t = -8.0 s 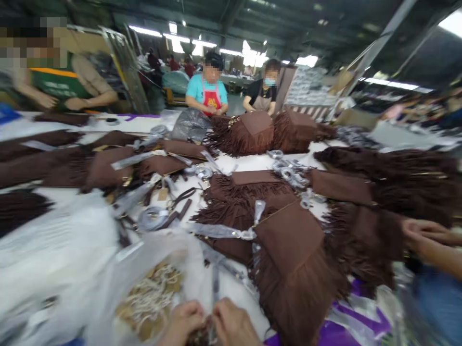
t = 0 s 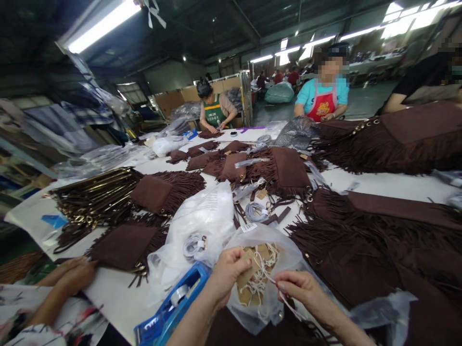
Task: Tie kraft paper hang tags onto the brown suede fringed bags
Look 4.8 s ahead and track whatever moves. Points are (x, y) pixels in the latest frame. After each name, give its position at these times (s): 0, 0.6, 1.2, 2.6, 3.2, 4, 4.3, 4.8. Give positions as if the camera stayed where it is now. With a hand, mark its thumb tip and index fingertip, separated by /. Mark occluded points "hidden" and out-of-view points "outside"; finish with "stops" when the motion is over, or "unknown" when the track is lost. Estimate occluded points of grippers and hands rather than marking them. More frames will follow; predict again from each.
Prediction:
brown suede fringed bag: (253, 329) (253, 329) outside outside stops
kraft paper hang tag: (245, 266) (283, 295) hidden hidden hidden hidden hidden hidden
left hand: (255, 261)/(248, 265) (288, 289)/(280, 290) (286, 323)/(294, 316) outside outside outside outside outside
right hand: (278, 285)/(273, 288) (366, 345)/(356, 334) (342, 333)/outside outside outside outside outside outside

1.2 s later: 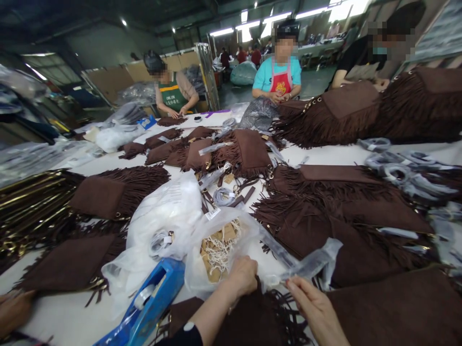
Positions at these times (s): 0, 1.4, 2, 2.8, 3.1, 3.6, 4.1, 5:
brown suede fringed bag: (242, 319) (211, 336) (209, 336) (210, 335) (210, 336) (210, 336) (211, 337) (211, 340)
left hand: (251, 288)/(257, 280) (259, 317)/(267, 307) (261, 319)/(268, 310) (262, 318)/(269, 308) (261, 319)/(268, 310) (262, 318)/(269, 312) (260, 314)/(269, 313) (261, 318)/(269, 314)
right hand: (288, 282)/(286, 293) (275, 320)/(271, 328) (272, 313)/(273, 327) (274, 313)/(275, 327) (276, 314)/(276, 329) (276, 313)/(276, 330) (274, 314)/(273, 332) (273, 314)/(272, 331)

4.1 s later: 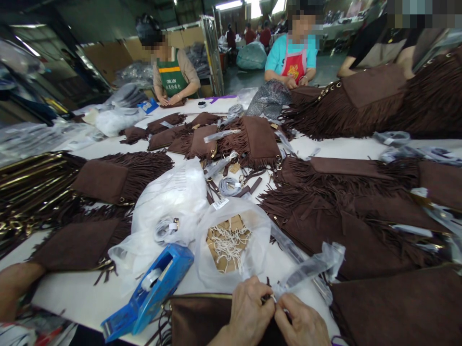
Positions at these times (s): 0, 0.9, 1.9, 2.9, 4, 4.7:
brown suede fringed bag: (220, 321) (220, 324) (225, 329) (226, 330) (223, 327) (223, 327)
left hand: (267, 302)/(275, 300) (268, 305)/(275, 302) (266, 301)/(273, 304) (262, 306)/(267, 314) (253, 282)/(256, 285) (267, 291)/(266, 295)
right hand: (281, 302)/(280, 318) (280, 302)/(279, 317) (278, 311)/(279, 323) (277, 315)/(278, 325) (271, 291)/(266, 294) (265, 275)/(271, 288)

